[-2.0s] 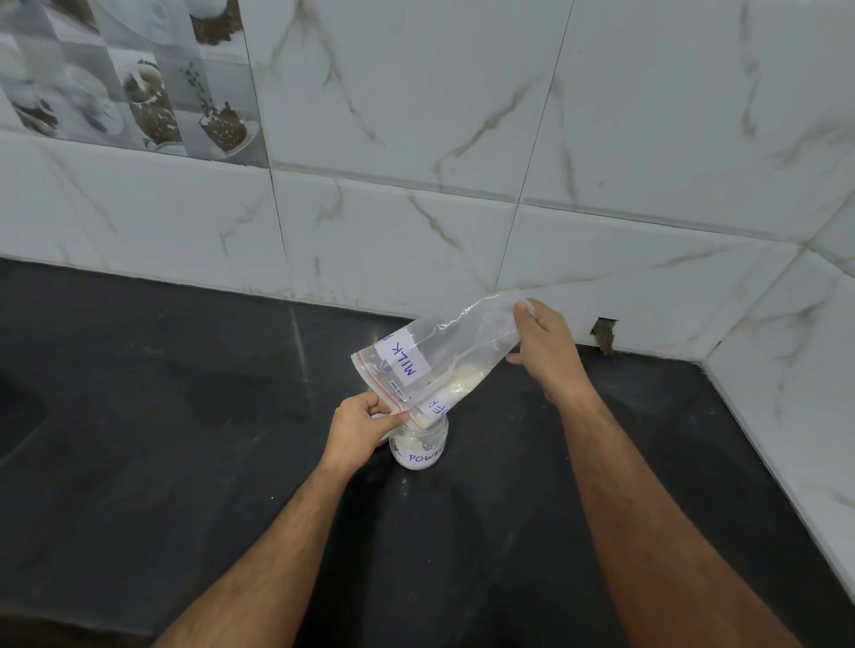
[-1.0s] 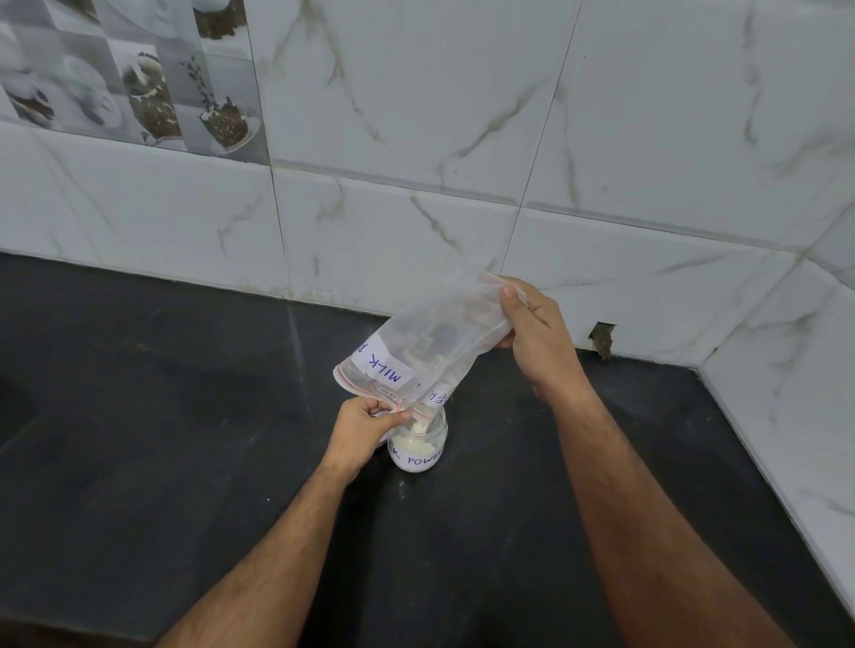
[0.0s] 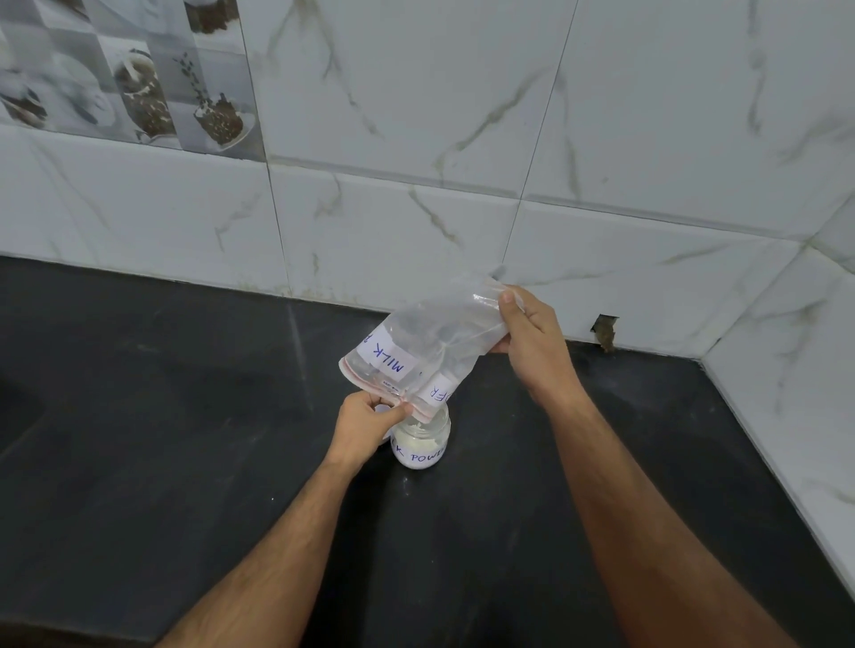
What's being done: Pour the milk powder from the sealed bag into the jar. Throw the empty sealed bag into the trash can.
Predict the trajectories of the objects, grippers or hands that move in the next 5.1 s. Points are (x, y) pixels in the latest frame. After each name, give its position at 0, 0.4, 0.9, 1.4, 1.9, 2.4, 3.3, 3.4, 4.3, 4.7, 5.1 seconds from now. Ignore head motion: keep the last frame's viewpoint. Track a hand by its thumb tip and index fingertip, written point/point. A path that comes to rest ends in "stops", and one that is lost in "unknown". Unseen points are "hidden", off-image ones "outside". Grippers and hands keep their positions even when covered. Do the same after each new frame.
clear zip bag labeled milk powder: (427, 349) (448, 342) (464, 355) (512, 343) (579, 362) (634, 394) (644, 390) (649, 394) (781, 568) outside outside
left hand: (410, 409)/(407, 403) (417, 399)/(414, 393) (430, 387)/(426, 391) (500, 347)/(494, 354) (513, 306)/(505, 302) (562, 365)/(570, 379) (579, 361)/(584, 363) (583, 377)/(585, 374) (674, 495)/(655, 512) outside outside
right hand: (505, 287)/(474, 289) (541, 294)/(520, 292) (525, 343)/(543, 347) (524, 361)/(528, 351) (628, 327)/(626, 333) (708, 357)/(714, 360) (715, 398)/(715, 370) (725, 402)/(717, 381) outside outside outside

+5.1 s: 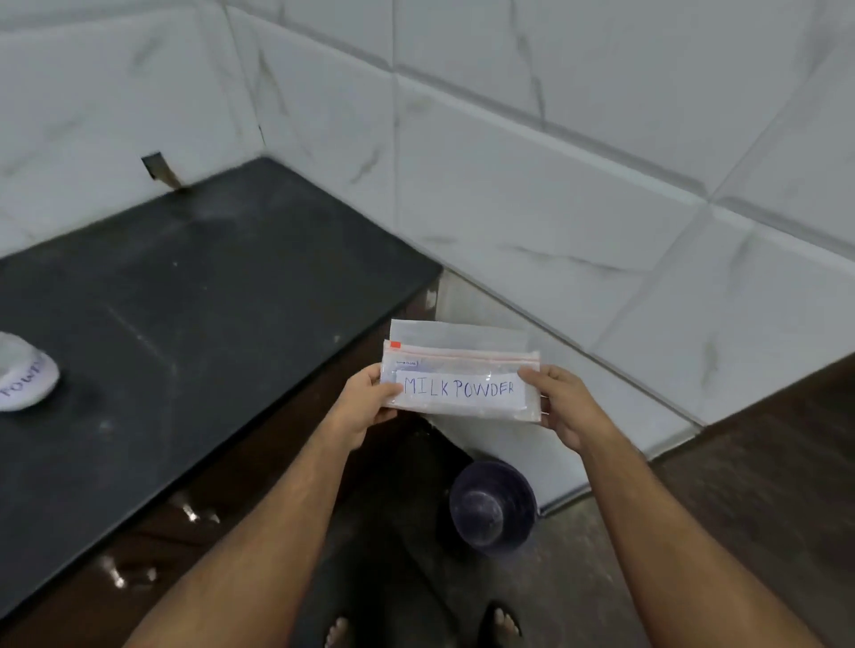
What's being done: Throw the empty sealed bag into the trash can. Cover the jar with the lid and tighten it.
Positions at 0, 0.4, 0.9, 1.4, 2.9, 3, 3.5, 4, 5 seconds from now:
clear zip bag labeled milk powder: (462, 373) (508, 454) (515, 501) (502, 507) hidden hidden hidden hidden hidden
small clear labeled jar: (21, 371) (21, 371) (21, 371) (21, 371) (21, 371) (21, 371) (21, 371) outside outside
left hand: (398, 386)/(405, 371) (454, 460)/(457, 458) (476, 509)/(461, 503) (504, 518)/(497, 514) (36, 419)/(12, 387) outside outside (11, 381)/outside outside
right hand: (518, 375)/(521, 377) (557, 466)/(553, 456) (547, 512)/(544, 507) (521, 518)/(517, 515) (134, 375)/(129, 344) (106, 378)/(102, 345) (62, 358)/(40, 328) (64, 354)/(25, 367) (6, 364)/(13, 366)

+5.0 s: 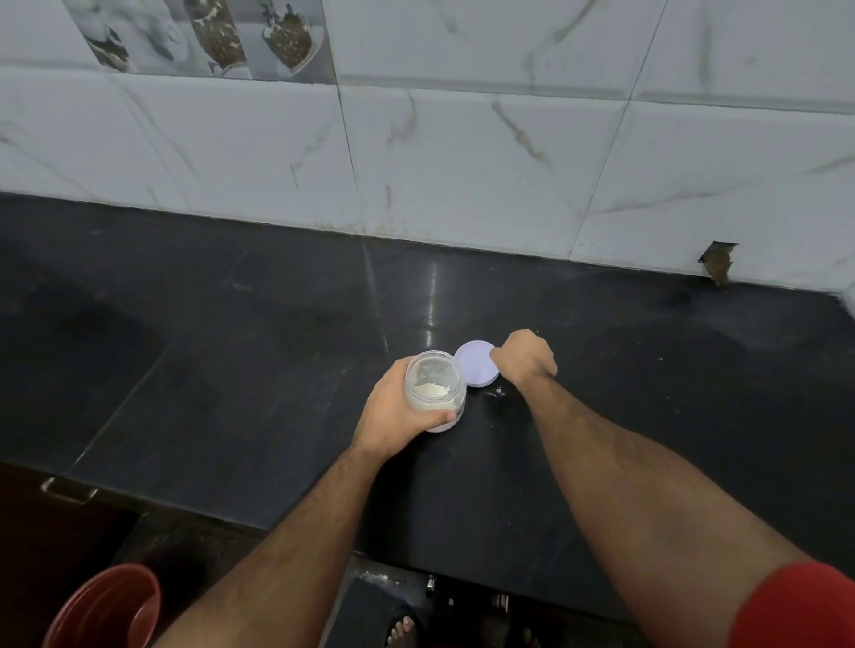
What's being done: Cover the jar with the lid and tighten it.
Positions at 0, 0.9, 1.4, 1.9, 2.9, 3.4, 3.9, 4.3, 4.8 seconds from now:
small clear labeled jar: (436, 391) (495, 390) stops
round lavender jar lid: (476, 363) (499, 360) stops
left hand: (457, 417)/(436, 360) (521, 410)/(503, 358) (521, 413)/(490, 357) stops
right hand: (506, 359)/(505, 361) (517, 379)/(504, 365) (513, 387)/(484, 351) (486, 377)/(510, 361) (494, 385)/(518, 356) (483, 380)/(526, 357) (510, 401)/(498, 346) (502, 391)/(502, 354) (499, 390)/(499, 350)

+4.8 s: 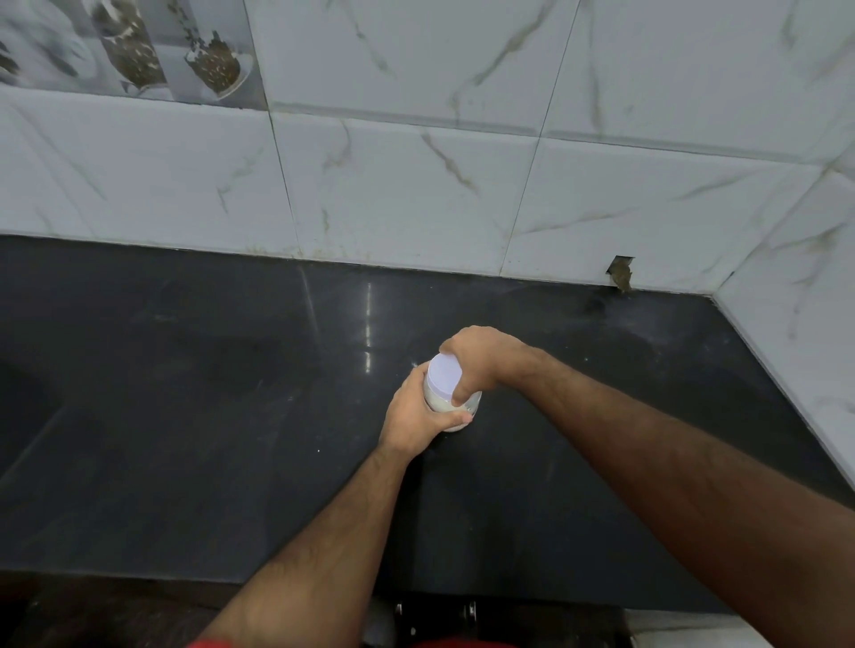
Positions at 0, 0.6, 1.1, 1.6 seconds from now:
small clear labeled jar: (452, 398) (451, 401) (525, 371) (547, 359)
round lavender jar lid: (448, 374) (455, 371) (528, 343) (548, 333)
left hand: (472, 420)/(442, 367) (434, 418)/(435, 379) (512, 382)/(509, 350) (537, 369)/(526, 340)
right hand: (451, 400)/(448, 362) (459, 431)/(468, 386) (536, 394)/(540, 354) (563, 379)/(557, 343)

